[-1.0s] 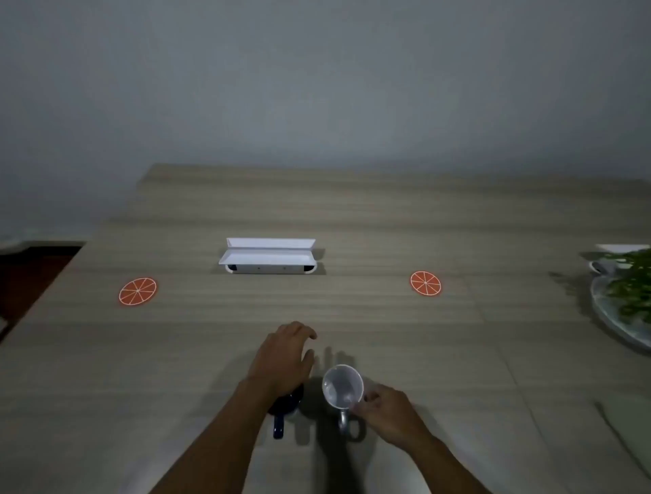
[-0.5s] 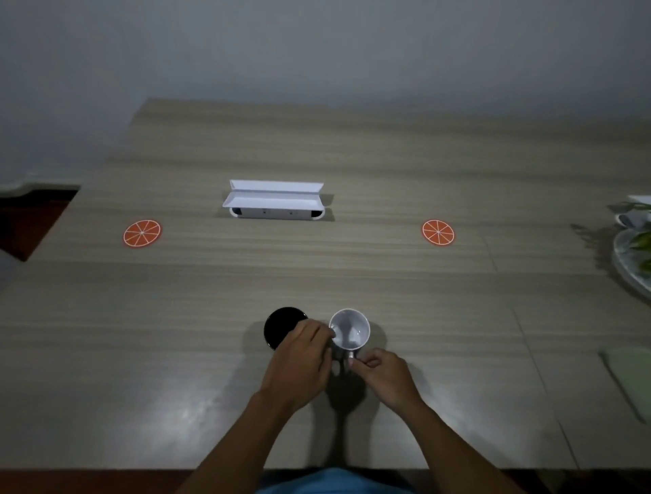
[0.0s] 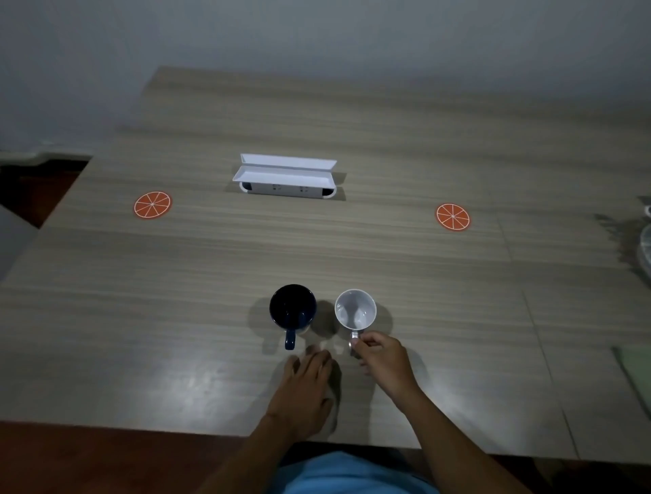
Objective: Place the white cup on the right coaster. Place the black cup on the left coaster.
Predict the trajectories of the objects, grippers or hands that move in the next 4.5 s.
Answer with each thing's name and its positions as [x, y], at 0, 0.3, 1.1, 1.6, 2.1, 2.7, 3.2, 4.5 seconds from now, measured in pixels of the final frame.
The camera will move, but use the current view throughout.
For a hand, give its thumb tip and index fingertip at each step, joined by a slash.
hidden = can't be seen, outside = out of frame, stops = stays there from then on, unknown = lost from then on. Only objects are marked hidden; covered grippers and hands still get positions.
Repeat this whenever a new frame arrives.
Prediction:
white cup: [355, 312] [357, 311] [460, 265] [469, 213] [469, 201] [467, 203] stops
left hand: [327, 409]/[324, 375] [334, 409]/[327, 371] [415, 296]/[399, 255] [418, 265]/[400, 238] [417, 266]/[397, 240] [417, 266]/[398, 241] [417, 264]/[398, 239] [297, 356]/[294, 349]
right hand: [353, 343]/[353, 348] [357, 340]/[351, 349] [455, 289]/[446, 290] [468, 233]/[459, 231] [471, 218]/[463, 217] [469, 219]/[462, 219] [469, 227]/[469, 225] [346, 353]/[362, 319]

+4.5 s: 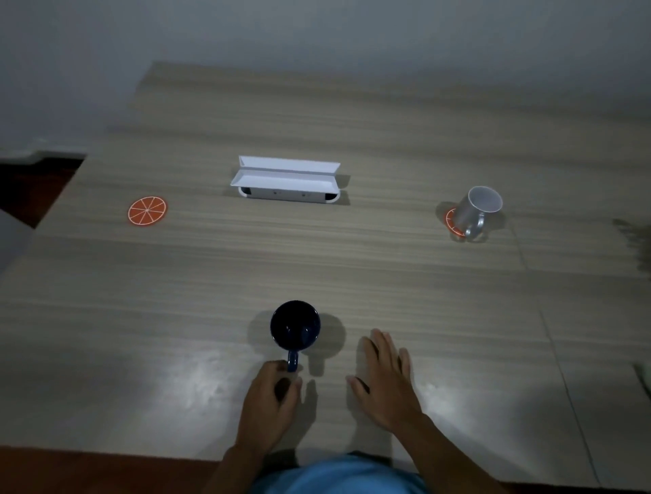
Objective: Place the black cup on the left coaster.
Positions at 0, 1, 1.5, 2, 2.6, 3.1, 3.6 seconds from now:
black cup: [295, 327] [285, 316] [192, 267] [148, 234] [124, 193] [135, 194] [132, 193]
left hand: [299, 378]/[295, 370] [264, 345]/[277, 353] [173, 289]/[182, 299] [133, 252]/[136, 258] [109, 208]/[111, 215] [121, 210]/[121, 213] [119, 208]/[123, 214]
right hand: [351, 372]/[367, 334] [330, 370]/[346, 336] [227, 310]/[246, 280] [192, 301]/[212, 266] stops

